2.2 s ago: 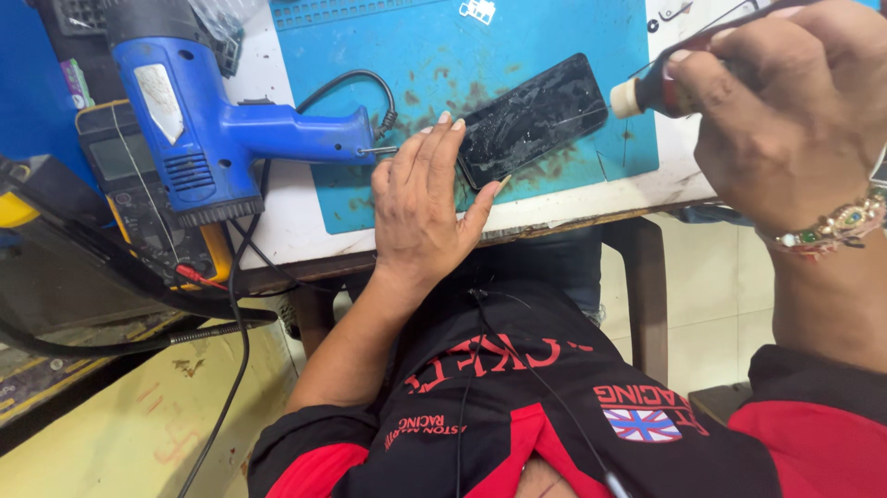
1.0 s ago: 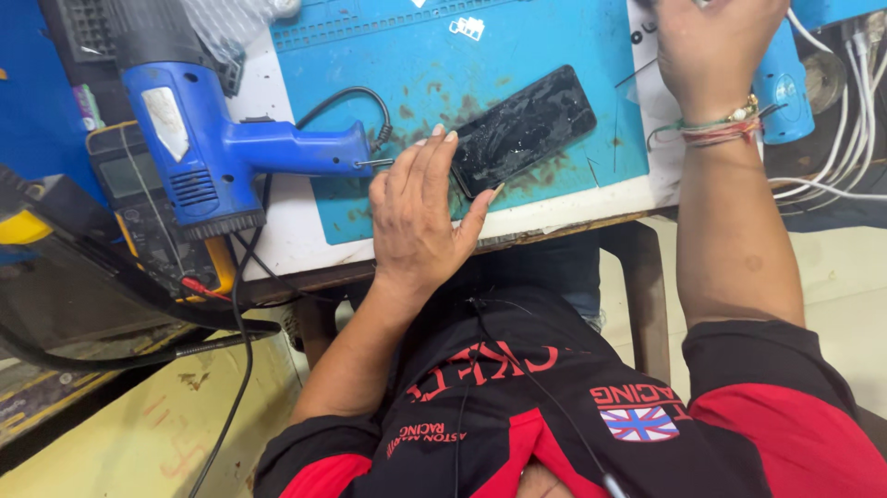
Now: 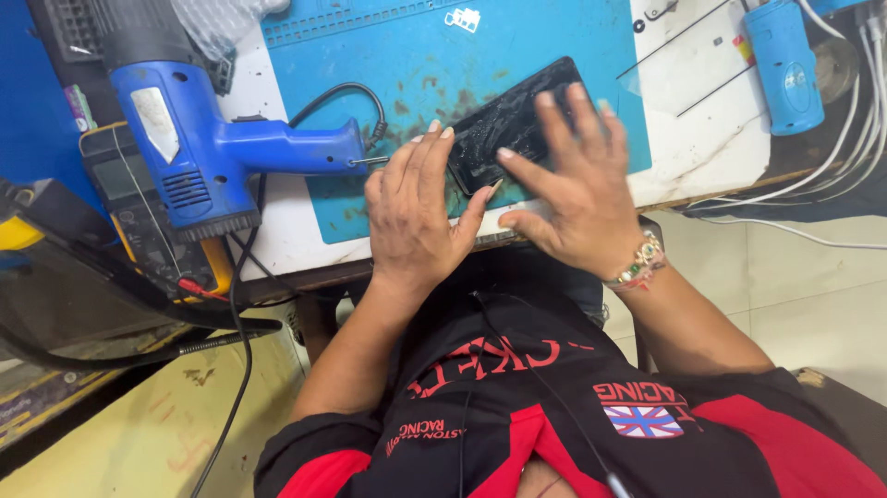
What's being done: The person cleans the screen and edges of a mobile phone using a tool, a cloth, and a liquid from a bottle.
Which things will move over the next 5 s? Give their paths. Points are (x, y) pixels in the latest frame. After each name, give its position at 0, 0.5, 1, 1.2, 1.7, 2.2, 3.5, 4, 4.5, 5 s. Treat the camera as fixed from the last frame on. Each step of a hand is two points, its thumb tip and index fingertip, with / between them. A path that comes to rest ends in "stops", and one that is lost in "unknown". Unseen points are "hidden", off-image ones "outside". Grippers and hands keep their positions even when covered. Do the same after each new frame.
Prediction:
black mobile phone: (514, 125) (526, 125) (524, 124) (524, 117) (535, 113) (534, 116) (532, 115) (535, 119) (533, 124) (524, 119)
left hand: (486, 189)/(444, 129) (490, 193)/(444, 130) (459, 197)/(444, 143) (443, 198)/(440, 150) (441, 194)/(436, 155) (441, 191)/(431, 149) (441, 191)/(431, 149) (446, 192)/(438, 150) (453, 187)/(442, 146) (464, 184)/(446, 149)
right hand: (500, 222)/(505, 153) (524, 165)/(567, 98) (478, 198)/(488, 135) (509, 169)/(541, 112) (478, 203)/(495, 146) (468, 214)/(472, 148) (526, 172)/(560, 91) (474, 214)/(485, 132) (533, 132)/(592, 67) (535, 136)/(582, 68)

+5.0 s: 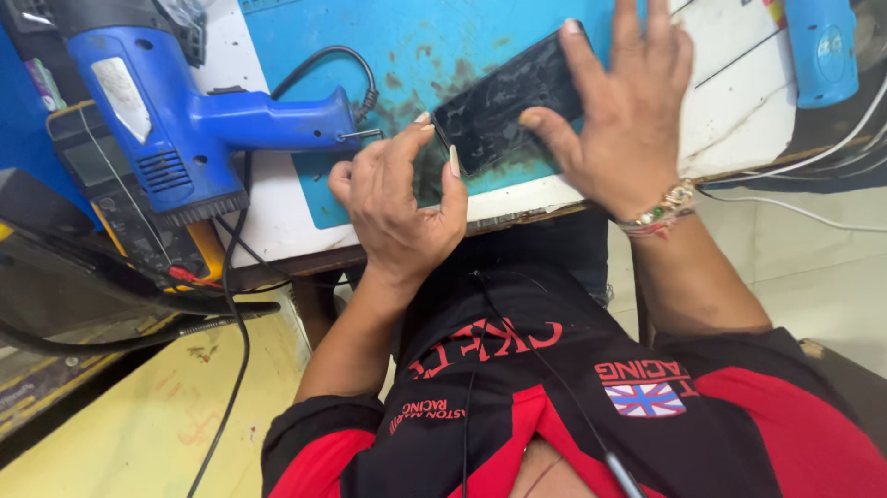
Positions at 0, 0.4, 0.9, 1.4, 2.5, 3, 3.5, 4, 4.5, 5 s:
dark bottle with cream nozzle cap: hidden hidden hidden hidden (706, 53) (726, 14) hidden hidden hidden hidden
left hand: (451, 171)/(430, 134) (452, 168)/(434, 129) (452, 170)/(435, 130) (449, 172)/(432, 132) (450, 174)/(432, 133) (449, 174)/(432, 134) (451, 173)/(432, 134) (451, 174)/(434, 134) (449, 174)/(430, 132) (431, 165)/(419, 128)
right hand: (526, 119)/(576, 43) (540, 164)/(579, 96) (645, 49)/outside unknown

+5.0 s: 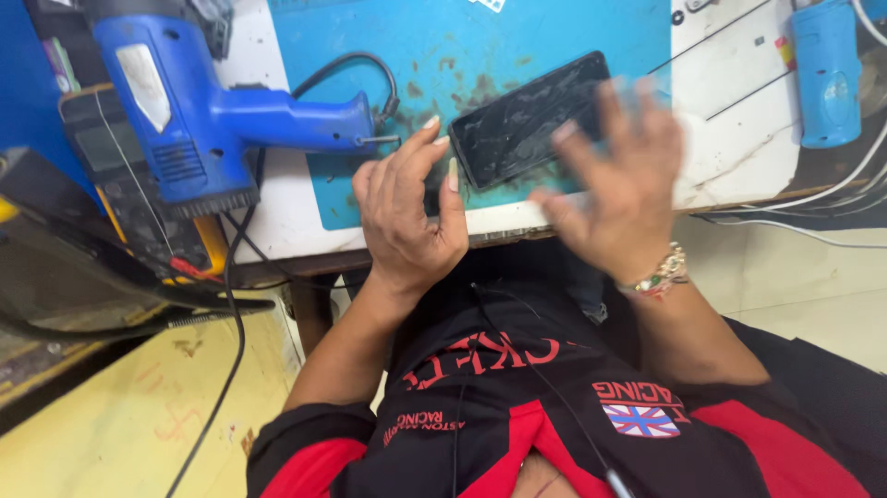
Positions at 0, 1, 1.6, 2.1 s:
right hand: (522, 197)/(550, 130) (475, 182)/(508, 102) (477, 213)/(504, 140) (498, 295)/(472, 220)

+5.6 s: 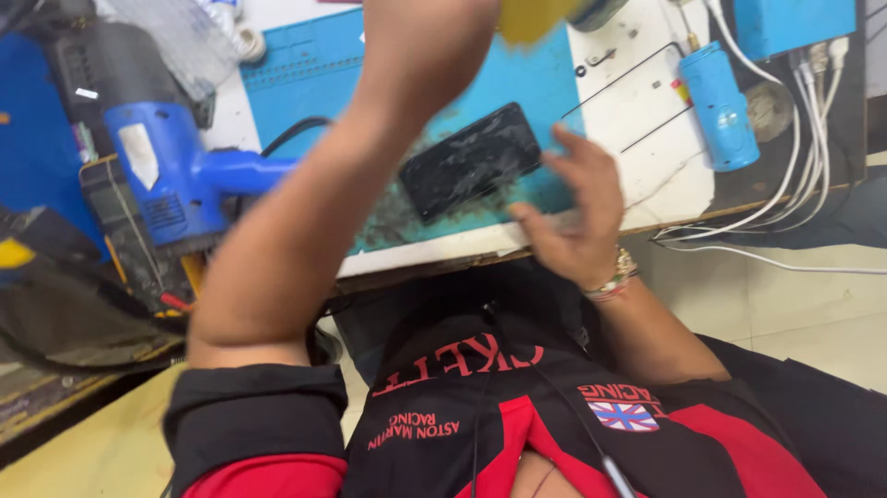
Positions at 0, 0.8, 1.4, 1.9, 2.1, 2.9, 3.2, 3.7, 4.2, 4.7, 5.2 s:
black mobile phone: (470, 162) (470, 162) (470, 162) (456, 195) (459, 191) (463, 187) (459, 183) (459, 188) (453, 187) (469, 175) (458, 187)
yellow and black scraper card: (534, 17) (524, 200) (515, 293) (448, 230) (455, 217) (436, 235) (461, 194) (455, 179) (429, 193) (407, 225) (436, 202)
left hand: outside/(525, 0) (492, 262)/(448, 187) (487, 314)/(493, 279) (415, 269)/(359, 216) (415, 266)/(364, 216) (420, 261)/(368, 219) (429, 269)/(371, 227) stops
right hand: (519, 201)/(555, 144) (537, 229)/(520, 218) (494, 305)/(509, 268) (451, 230)/(449, 223) (469, 225)/(458, 224) (465, 212)/(451, 217) (455, 215)/(444, 211) (448, 194)/(448, 189) (434, 182)/(443, 179) (427, 212)/(425, 206) (434, 216)/(434, 210)

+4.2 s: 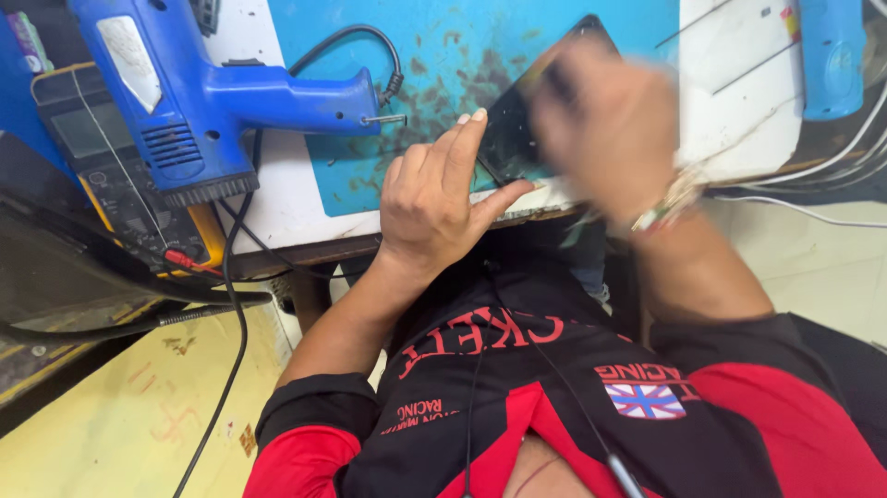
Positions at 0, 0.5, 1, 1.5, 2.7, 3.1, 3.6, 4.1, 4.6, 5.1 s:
black mobile phone: (538, 97) (562, 83) (539, 101) (547, 96) (523, 122) (516, 125) (517, 119) (515, 116) (510, 115) (531, 120)
yellow and black scraper card: (547, 80) (508, 120) (560, 91) (531, 130) (500, 130) (488, 125) (484, 133) (486, 165) hidden hidden
left hand: (527, 182)/(476, 110) (524, 183)/(478, 107) (528, 182)/(478, 107) (526, 181)/(476, 106) (495, 172)/(458, 79) (498, 170)/(445, 74) (499, 170)/(445, 72) (498, 166)/(443, 73) (492, 169)/(443, 77) (490, 171)/(449, 81)
right hand: (557, 66)/(574, 62) (535, 108)/(540, 96) (550, 111)/(557, 101) (562, 112)/(547, 110) (516, 113)/(511, 109) (495, 112)/(502, 113) (503, 137)/(498, 132) (507, 159)/(501, 155) (505, 163)/(500, 158) (596, 141)/(568, 143)

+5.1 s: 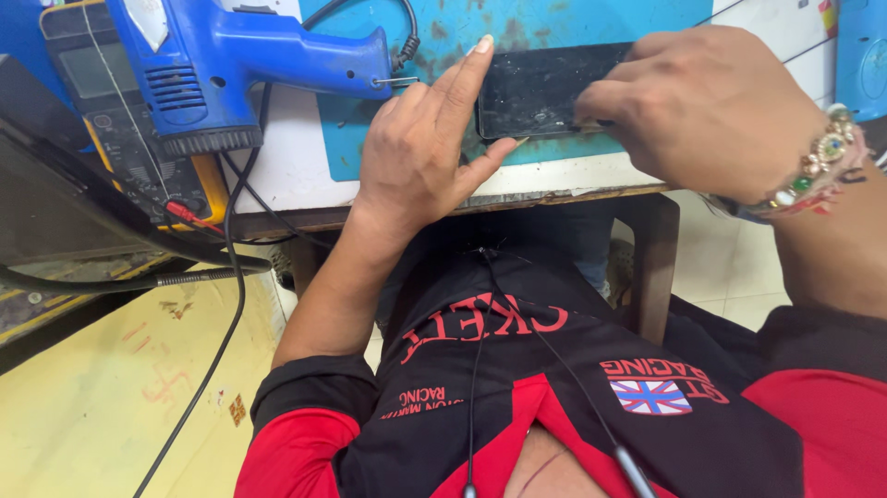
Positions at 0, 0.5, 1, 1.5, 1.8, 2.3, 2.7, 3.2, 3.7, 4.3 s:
black mobile phone: (559, 90) (554, 92) (566, 91) (575, 87) (579, 85) (569, 21) (567, 81) (562, 80) (561, 74) (572, 66)
yellow and black scraper card: hidden hidden hidden (717, 112) (730, 108) (757, 130) (698, 132) (621, 71) (572, 65) (522, 120)
left hand: (508, 147)/(476, 43) (508, 146)/(479, 42) (511, 142)/(483, 47) (563, 142)/(569, 27) (570, 135)/(591, 23) (544, 28)/(540, 5) (542, 157)/(536, 124) (518, 174)/(471, 90) (535, 170)/(493, 83) (533, 172)/(490, 83)
right hand: (621, 121)/(592, 122) (611, 126)/(581, 121) (643, 137)/(610, 125) (781, 74)/(728, 70) (780, 75)/(713, 87) (822, 101)/(734, 102) (723, 119)/(738, 91) (609, 82)/(626, 48) (581, 69)/(576, 56) (569, 93)/(550, 80)

